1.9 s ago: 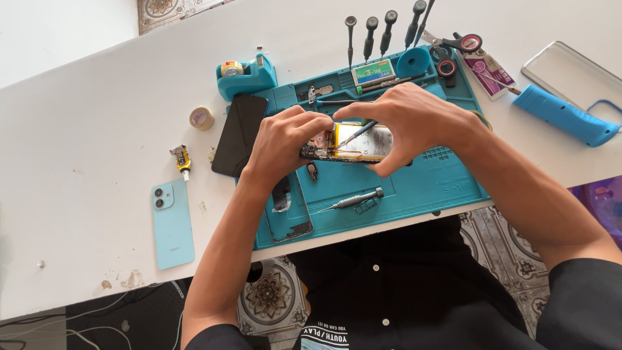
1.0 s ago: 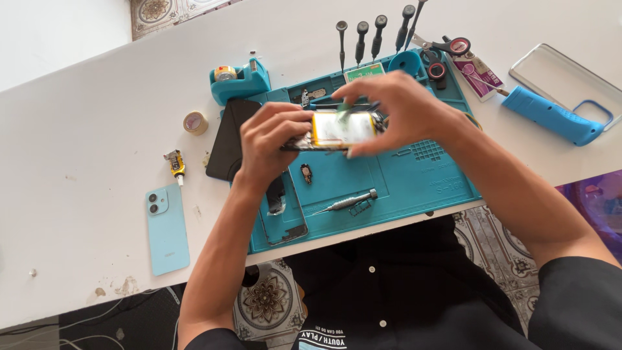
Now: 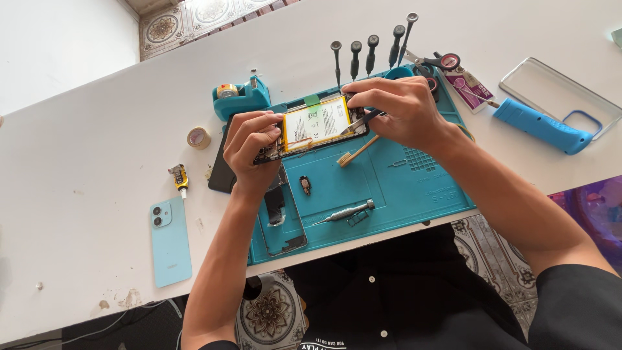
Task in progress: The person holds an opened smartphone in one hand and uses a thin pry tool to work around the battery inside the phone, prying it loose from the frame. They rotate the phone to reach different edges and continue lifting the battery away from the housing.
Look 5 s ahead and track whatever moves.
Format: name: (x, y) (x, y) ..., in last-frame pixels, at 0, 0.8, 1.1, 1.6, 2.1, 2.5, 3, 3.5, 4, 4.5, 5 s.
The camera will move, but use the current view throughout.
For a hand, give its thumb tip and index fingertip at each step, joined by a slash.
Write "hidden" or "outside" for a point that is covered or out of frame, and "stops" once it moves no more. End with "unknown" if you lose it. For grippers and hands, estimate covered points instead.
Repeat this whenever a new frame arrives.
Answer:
opened smartphone with exposed battery: (311, 126) (313, 129) (313, 127) (317, 126) (330, 136) (316, 149) (307, 146) (331, 151) stops
thin blue pry tool: (364, 119) (363, 112) (374, 91) (376, 75) (382, 67) (356, 107) (334, 161) (360, 149) (362, 150) (365, 146) (364, 144)
left hand: (287, 125)/(277, 136) (285, 127)/(273, 147) (289, 129)/(279, 144) (292, 124)/(283, 140) (287, 126)/(325, 118) (288, 132)/(328, 126) (301, 184)/(270, 114) (320, 164)/(296, 142) (318, 158)/(296, 149) (320, 164)/(299, 149) (320, 156)/(300, 147)
right hand: (368, 109)/(355, 104) (352, 105)/(354, 93) (348, 85)/(339, 80) (348, 91)/(344, 89) (352, 84)/(341, 79) (329, 131)/(337, 80) (332, 182)/(299, 114) (365, 174)/(315, 123) (370, 176)/(318, 118) (372, 174)/(321, 115) (370, 172)/(323, 108)

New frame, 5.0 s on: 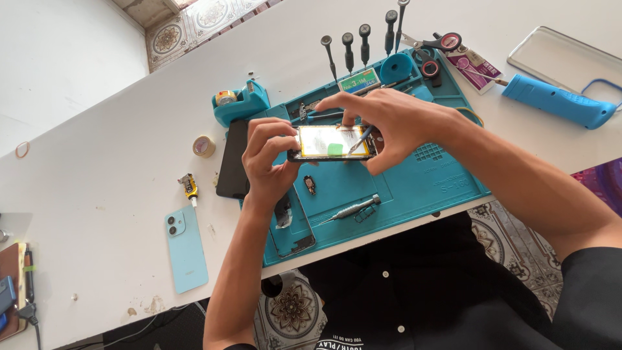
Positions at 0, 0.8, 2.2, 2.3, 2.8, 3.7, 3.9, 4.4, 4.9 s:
opened smartphone with exposed battery: (333, 143) (320, 112) (316, 114) (313, 114) (309, 110) (312, 102) (310, 103) (294, 103) (282, 127)
thin blue pry tool: (363, 136) (368, 110) (343, 124) (341, 127) (344, 136) (354, 129) (351, 132) (356, 124) (356, 109)
wooden toothbrush: (353, 150) (353, 150) (353, 150) (353, 150) (353, 150) (353, 150) (353, 150) (353, 150) (336, 116)
left hand: (320, 153)/(298, 146) (297, 128)/(299, 109) (320, 139)/(316, 109) (319, 138)/(316, 111) (323, 141)/(305, 103) (323, 132)/(308, 95) (320, 128)/(306, 92) (303, 119)/(291, 96) (237, 117)/(290, 98)
right hand: (373, 164)/(319, 104) (346, 123)/(344, 51) (347, 117)/(309, 89) (343, 126)/(307, 91) (345, 138)/(307, 95) (351, 122)/(313, 86) (343, 126)/(310, 85) (345, 135)/(332, 115) (347, 123)/(346, 116)

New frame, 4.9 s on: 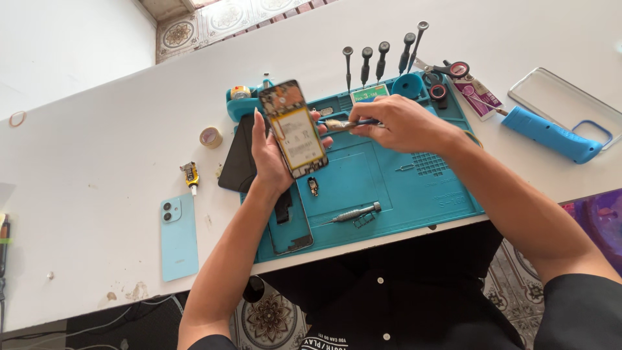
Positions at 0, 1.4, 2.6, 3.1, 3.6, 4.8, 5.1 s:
opened smartphone with exposed battery: (294, 129) (313, 142) (313, 144) (314, 145) (316, 146) (315, 147) (309, 143)
thin blue pry tool: (365, 122) (358, 135) (357, 168) (357, 153) (369, 109) (353, 126) (375, 110)
wooden toothbrush: (348, 125) (348, 143) (340, 182) (345, 164) (347, 114) (336, 132) (352, 119)
left hand: (253, 114)/(305, 104) (280, 121)/(327, 119) (285, 123)/(328, 121) (281, 125)/(329, 122) (288, 131)/(336, 129) (288, 133)/(333, 132) (275, 127)/(322, 122)
right hand: (356, 134)/(355, 127) (354, 146)/(358, 137) (351, 181)/(356, 179) (360, 160)/(358, 155) (353, 115)/(360, 112) (340, 134)/(345, 130) (356, 118)/(368, 113)

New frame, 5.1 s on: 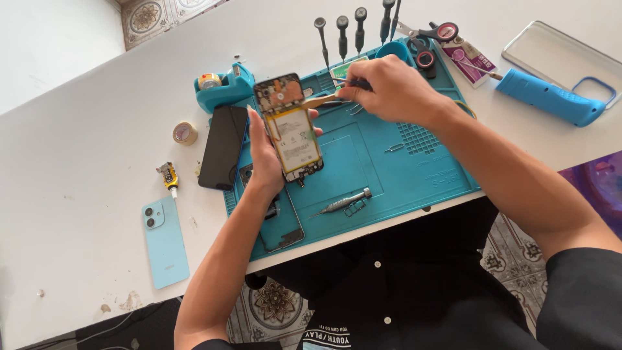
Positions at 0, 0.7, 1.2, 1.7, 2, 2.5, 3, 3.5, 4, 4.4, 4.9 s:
opened smartphone with exposed battery: (289, 127) (298, 131) (296, 134) (295, 133) (299, 141) stops
thin blue pry tool: (357, 84) (345, 99) (340, 101) (341, 100) (340, 109) (338, 107) stops
wooden toothbrush: (328, 99) (350, 118) stops
left hand: (249, 114)/(301, 103) (272, 120)/(307, 108) (267, 124)/(320, 116) (271, 121)/(315, 110) (274, 118)/(322, 125) (287, 122)/(322, 132) (287, 124)/(322, 136) (287, 124)/(322, 125) (283, 121)/(324, 123) (282, 119)/(325, 134) (282, 121)/(324, 137)
right hand: (337, 94)/(350, 88) (335, 99)/(328, 118) (326, 109)/(326, 112) (328, 112)/(328, 109) (329, 121)/(327, 121) (327, 119)/(329, 118) (329, 120)/(330, 120) (328, 113)/(328, 115) stops

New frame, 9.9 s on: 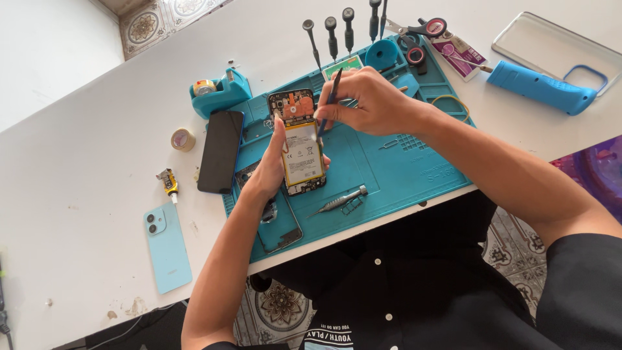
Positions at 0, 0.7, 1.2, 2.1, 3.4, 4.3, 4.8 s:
opened smartphone with exposed battery: (297, 142) (296, 142) (297, 142) (297, 142) (298, 142) (297, 142) (280, 131)
left hand: (275, 123)/(317, 138) (273, 120)/(316, 136) (273, 122)/(316, 136) (275, 121)/(319, 132) (274, 122)/(318, 138) (274, 121)/(319, 125) (252, 114)/(304, 107)

